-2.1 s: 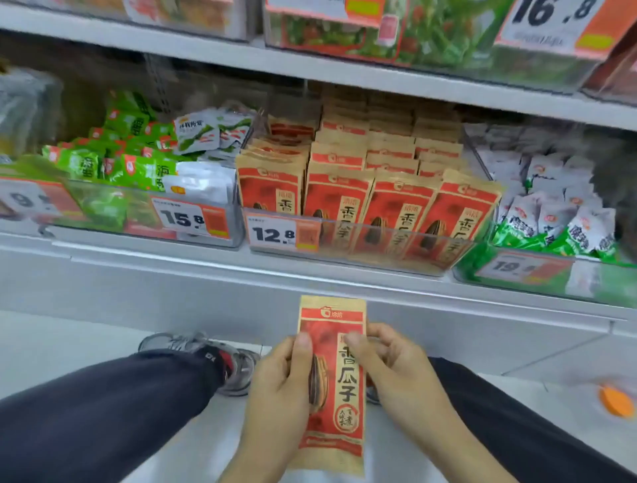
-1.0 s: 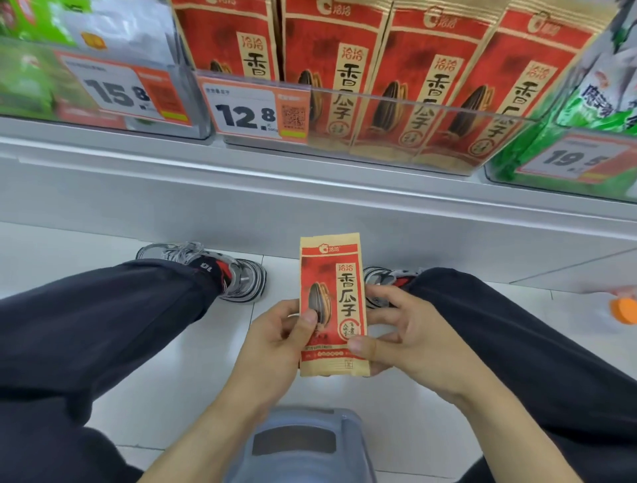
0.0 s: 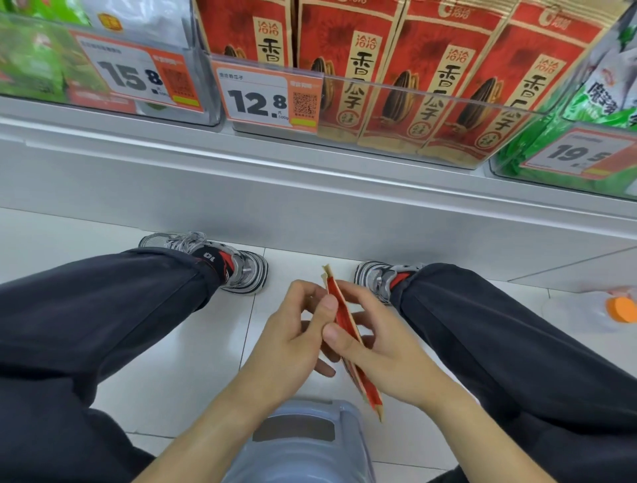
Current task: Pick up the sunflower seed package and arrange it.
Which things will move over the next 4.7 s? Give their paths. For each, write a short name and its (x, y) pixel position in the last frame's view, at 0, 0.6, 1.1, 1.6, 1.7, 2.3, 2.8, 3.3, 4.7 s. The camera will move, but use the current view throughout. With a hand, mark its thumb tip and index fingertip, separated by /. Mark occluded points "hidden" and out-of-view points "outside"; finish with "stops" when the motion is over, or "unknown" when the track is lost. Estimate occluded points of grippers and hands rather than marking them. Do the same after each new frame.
red and tan sunflower seed packet: (350, 341) (344, 350) (364, 323) (343, 301) (335, 300) (325, 288) (329, 308) (312, 341) (339, 281)
left hand: (334, 300)/(334, 303) (313, 298)/(317, 314) (365, 340)/(341, 348) (334, 313)/(338, 337) (331, 307)/(336, 332) (322, 287)/(320, 321) (305, 309)/(311, 323) (331, 298)/(310, 270) (319, 290)/(344, 284)
right hand: (325, 329)/(325, 283) (338, 302)/(311, 313) (365, 282)/(351, 287) (345, 307)/(364, 278) (337, 332)/(349, 277) (321, 343)/(333, 277) (352, 295)/(360, 278) (320, 329)/(318, 310) (328, 322)/(341, 265)

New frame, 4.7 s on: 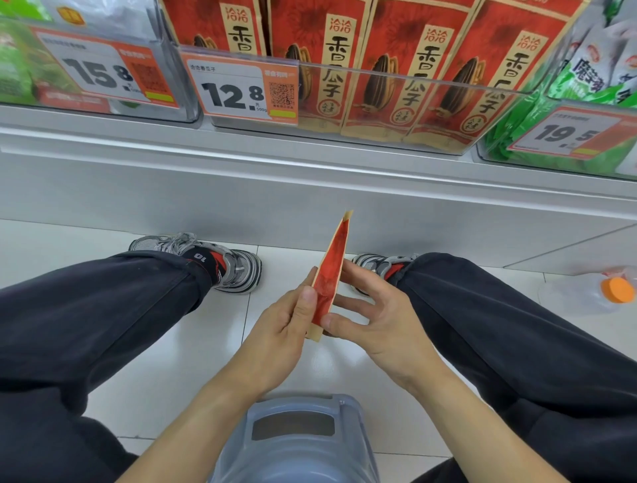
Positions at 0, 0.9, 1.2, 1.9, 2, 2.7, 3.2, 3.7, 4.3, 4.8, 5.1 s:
red and tan sunflower seed packet: (328, 276) (326, 292) (332, 312) (322, 330) (322, 333) (346, 291) (332, 275) (337, 277) (333, 287) (319, 209) (256, 64)
left hand: (308, 286)/(335, 278) (301, 292)/(318, 296) (311, 299)/(317, 280) (313, 292)/(283, 247) (306, 290)/(294, 251) (344, 331)/(329, 268) (329, 321)/(316, 264) (342, 315)/(318, 259) (318, 289)/(326, 291) (282, 207)/(302, 193) (211, 93)/(222, 32)
right hand: (318, 318)/(331, 259) (339, 286)/(353, 258) (343, 284)/(337, 281) (326, 295)/(310, 297) (325, 295)/(309, 300) (379, 264)/(363, 270) (343, 297)/(346, 259) (346, 294)/(349, 261) (342, 296)/(365, 258) (336, 229)/(333, 218) (279, 93)/(268, 35)

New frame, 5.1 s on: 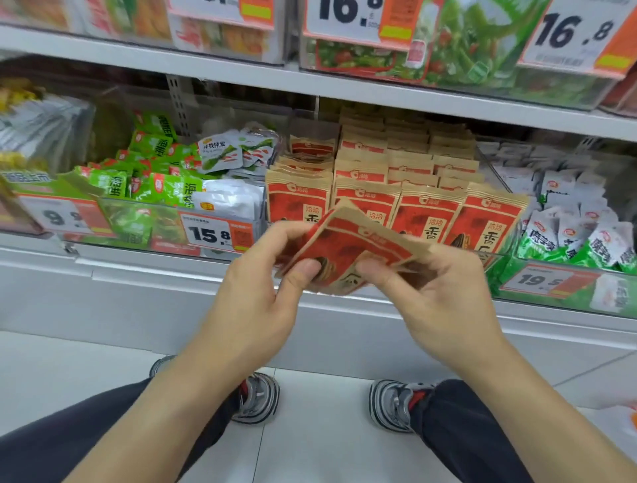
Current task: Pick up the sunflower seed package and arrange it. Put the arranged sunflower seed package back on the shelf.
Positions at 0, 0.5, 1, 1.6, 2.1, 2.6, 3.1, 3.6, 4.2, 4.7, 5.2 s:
red and tan sunflower seed packet: (346, 251) (325, 170) (310, 186) (316, 196) (321, 196) (320, 196) (317, 193) (290, 209) stops
red and tan sunflower seed packet: (364, 199) (364, 199) (364, 199) (364, 199) (364, 199) (364, 199) (379, 191) (443, 205) outside (372, 454) (360, 442)
left hand: (313, 262)/(328, 234) (282, 190)/(279, 175) (281, 176)/(276, 167) (299, 200)/(299, 141) (317, 192)/(305, 157) (313, 183)/(310, 138) (310, 180)/(322, 148) (347, 189)/(369, 212) (331, 413)/(347, 457) (351, 448)/(355, 456) (352, 468)/(345, 448)
right hand: (363, 268)/(360, 242) (326, 171)/(328, 151) (316, 177)/(336, 161) (317, 172)/(323, 149) (332, 183)/(330, 156) (362, 200)/(358, 173) (374, 184)/(368, 178) (406, 161)/(402, 162) (362, 449)/(353, 442) (371, 438)/(368, 417) outside/(363, 437)

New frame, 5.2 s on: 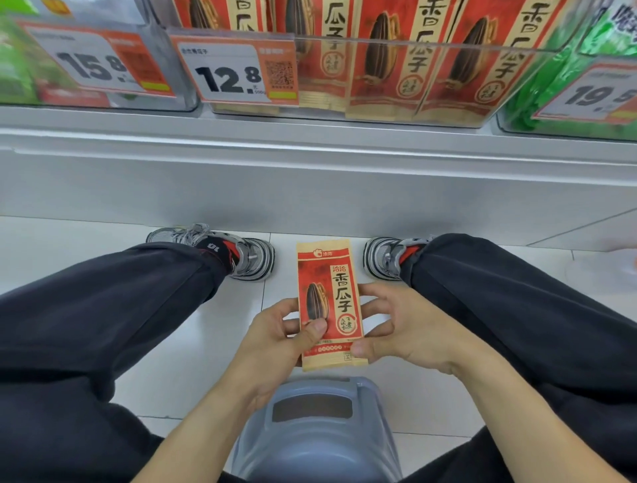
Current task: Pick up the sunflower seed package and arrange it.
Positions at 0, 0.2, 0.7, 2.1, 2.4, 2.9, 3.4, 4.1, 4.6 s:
red and tan sunflower seed packet: (330, 304) (333, 312) (345, 335) (340, 315) (358, 284) (352, 279) (346, 270) (339, 297) (325, 315)
left hand: (325, 323)/(323, 305) (330, 325)/(329, 312) (317, 301)/(333, 315) (325, 294)/(332, 298) (340, 310)/(346, 302) (335, 311)/(349, 312) (326, 306)/(344, 302) (306, 307)/(318, 282) (335, 291)/(320, 262)
right hand: (350, 353)/(340, 296) (353, 358)/(340, 308) (334, 324)/(338, 275) (328, 336)/(337, 276) (347, 287)/(365, 264) (335, 321)/(353, 261) (340, 314)/(352, 253) (357, 282)/(364, 279) (344, 290)/(339, 292)

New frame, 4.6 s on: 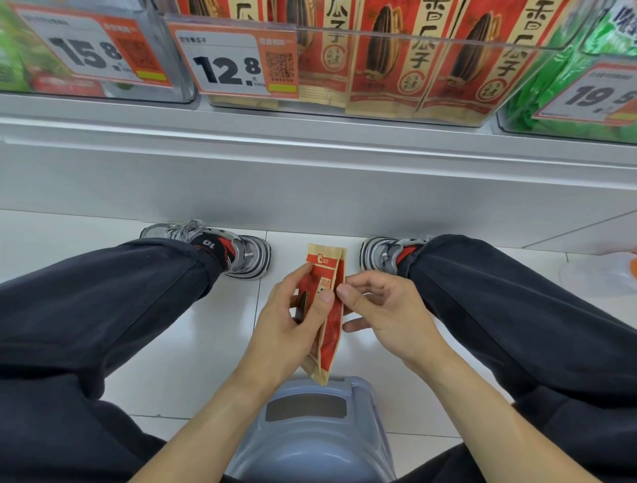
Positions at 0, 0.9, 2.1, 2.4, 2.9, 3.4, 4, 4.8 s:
red and tan sunflower seed packet: (321, 313) (313, 309) (328, 292) (336, 302) (322, 341) (327, 341) (344, 307) (340, 301)
left hand: (333, 289)/(318, 260) (295, 275)/(324, 274) (313, 287)/(320, 280) (303, 298)/(322, 295) (322, 296)/(302, 261) (323, 294)/(314, 261) (347, 344)/(327, 274) (346, 316)/(340, 269)
right hand: (341, 288)/(336, 290) (308, 343)/(316, 275) (332, 300)/(351, 260) (351, 273)/(350, 273) (335, 293)/(329, 312) (340, 288)/(335, 311) (345, 293)/(349, 268) (336, 304)/(337, 254)

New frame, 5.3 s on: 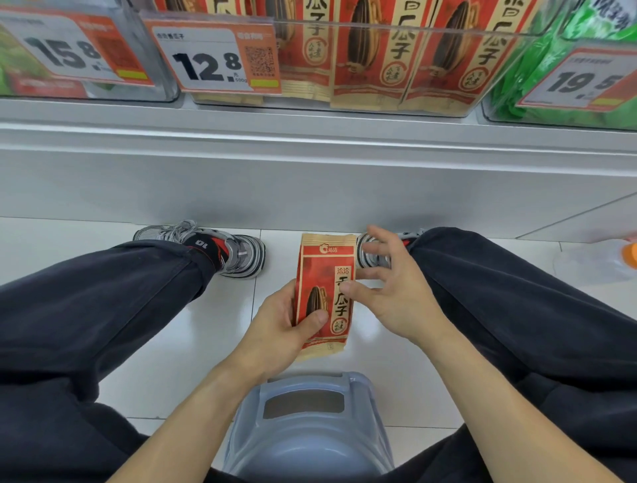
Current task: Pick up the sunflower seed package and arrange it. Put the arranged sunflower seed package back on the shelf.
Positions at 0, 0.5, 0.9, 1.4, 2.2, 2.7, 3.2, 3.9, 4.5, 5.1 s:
red and tan sunflower seed packet: (325, 293) (314, 241) outside outside (301, 34) (302, 24) stops
red and tan sunflower seed packet: (299, 20) (299, 20) (299, 20) outside outside outside (312, 160) (330, 338) (320, 304) (317, 288)
left hand: (325, 311)/(327, 286) (294, 262)/(280, 251) outside outside outside outside (158, 23)/(261, 73) (301, 301)/(322, 316) (297, 297)/(305, 301) (297, 285)/(298, 280)
right hand: (338, 283)/(358, 228) (315, 250)/(340, 237) outside outside outside unknown

